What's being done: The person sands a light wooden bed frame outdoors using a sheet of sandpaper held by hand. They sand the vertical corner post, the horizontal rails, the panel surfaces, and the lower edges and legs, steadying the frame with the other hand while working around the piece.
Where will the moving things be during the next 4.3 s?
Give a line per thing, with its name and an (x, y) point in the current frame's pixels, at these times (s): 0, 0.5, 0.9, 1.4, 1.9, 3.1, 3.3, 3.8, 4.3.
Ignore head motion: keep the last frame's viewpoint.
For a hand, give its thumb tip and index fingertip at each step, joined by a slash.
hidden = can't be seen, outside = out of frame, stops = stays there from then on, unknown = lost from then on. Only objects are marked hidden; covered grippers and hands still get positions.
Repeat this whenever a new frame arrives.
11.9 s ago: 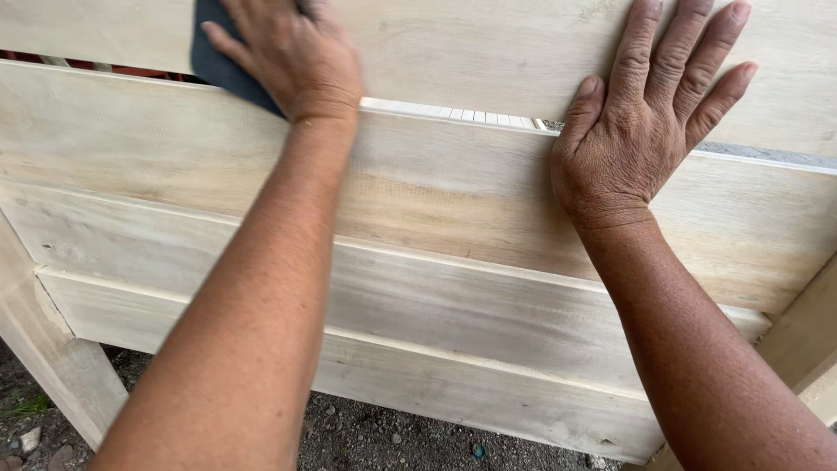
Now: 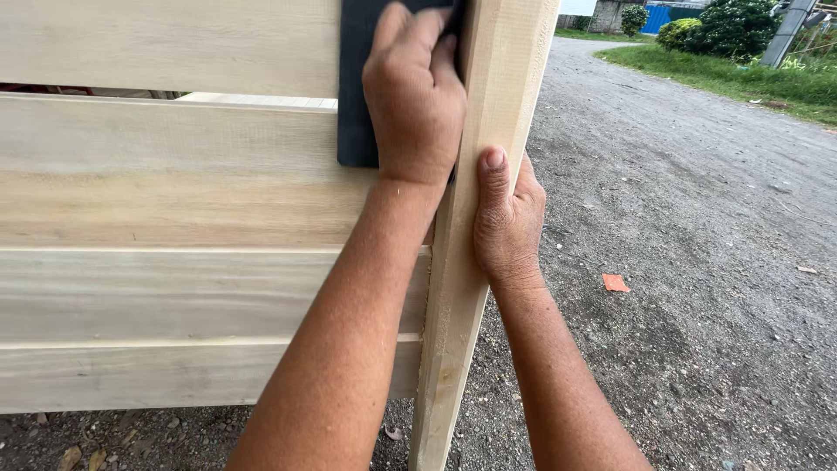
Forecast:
dark sandpaper sheet: hidden (395, 233) (395, 218) (398, 209) (399, 176) (394, 262) (395, 266) (393, 313) (393, 313)

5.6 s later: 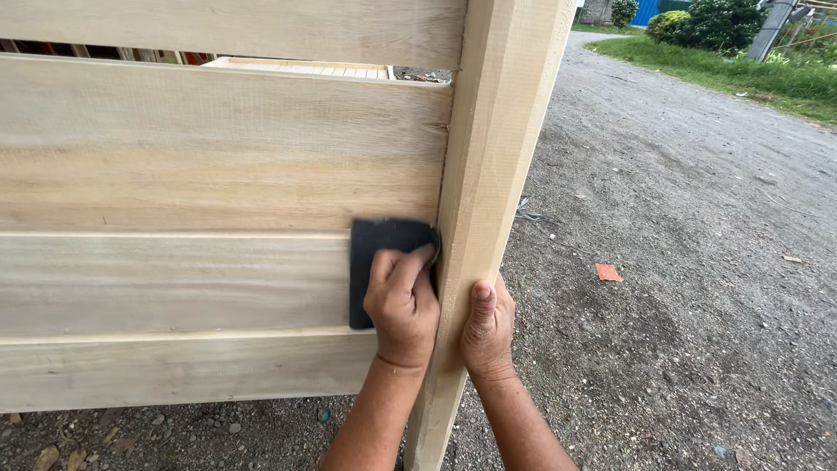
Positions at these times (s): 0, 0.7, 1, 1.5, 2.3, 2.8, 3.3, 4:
dark sandpaper sheet: (392, 275) (389, 333) (390, 264) (389, 256) (384, 333) (386, 329) (386, 326) (387, 304)
left hand: (418, 264)/(427, 250) (414, 304)/(422, 290) (415, 258)/(425, 245) (413, 259)/(422, 247) (409, 308)/(417, 295) (409, 307)/(418, 292) (411, 295)/(420, 279) (411, 291)/(420, 277)

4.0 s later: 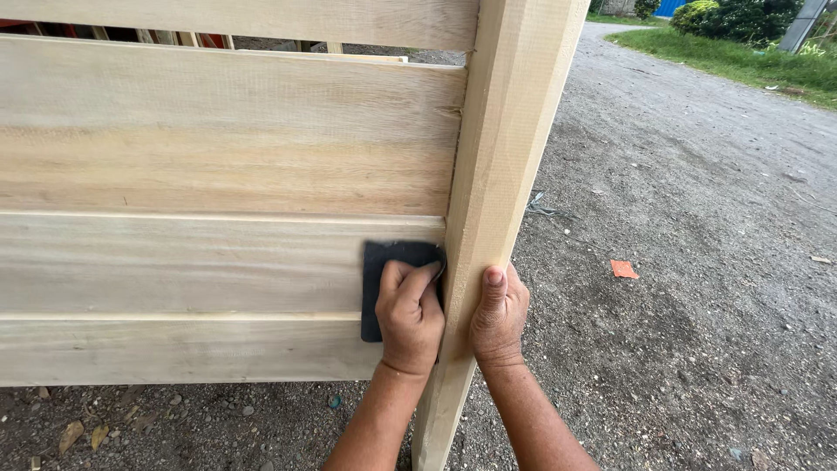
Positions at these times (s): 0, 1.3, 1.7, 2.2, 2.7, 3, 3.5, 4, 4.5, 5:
dark sandpaper sheet: (402, 293) (403, 272) (406, 244) (405, 262) (404, 265) (398, 337) (399, 325) stops
left hand: (426, 281)/(436, 267) (428, 269)/(437, 254) (429, 253)/(438, 241) (427, 269)/(435, 258) (425, 271)/(432, 262) (422, 300)/(432, 292) (424, 294)/(433, 286) (424, 295)/(432, 289) (424, 314)/(427, 302) (423, 307)/(419, 289)

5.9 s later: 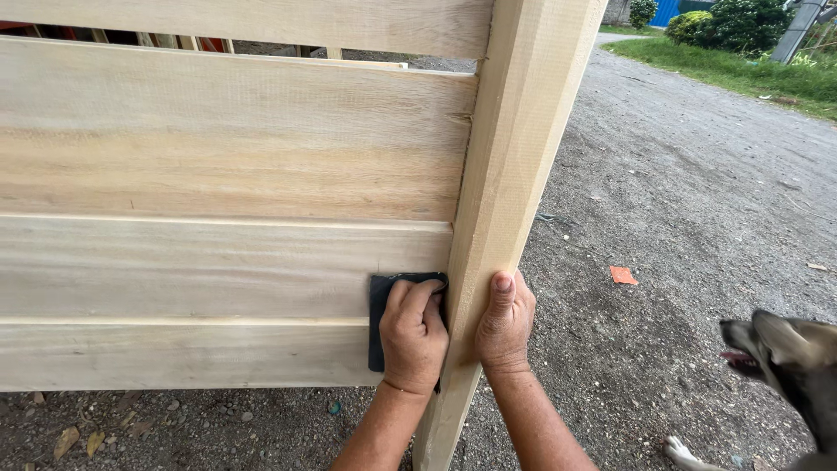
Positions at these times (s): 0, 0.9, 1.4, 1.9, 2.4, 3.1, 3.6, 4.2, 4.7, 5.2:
dark sandpaper sheet: (407, 323) (412, 283) (410, 301) (413, 279) (411, 322) (405, 376) (404, 382) (399, 388) (397, 399) (396, 411)
left hand: (431, 293)/(437, 279) (437, 251)/(442, 249) (436, 265)/(442, 261) (437, 253)/(443, 251) (431, 299)/(437, 295) (431, 334)/(436, 330) (425, 350)/(431, 343) (423, 360)/(424, 354) (420, 366)/(425, 358) (418, 376)/(423, 368)
right hand: (506, 277)/(484, 275) (507, 277)/(484, 270) (509, 277)/(485, 270) (509, 278)/(485, 272) (511, 274)/(488, 278) (513, 297)/(484, 296) stops

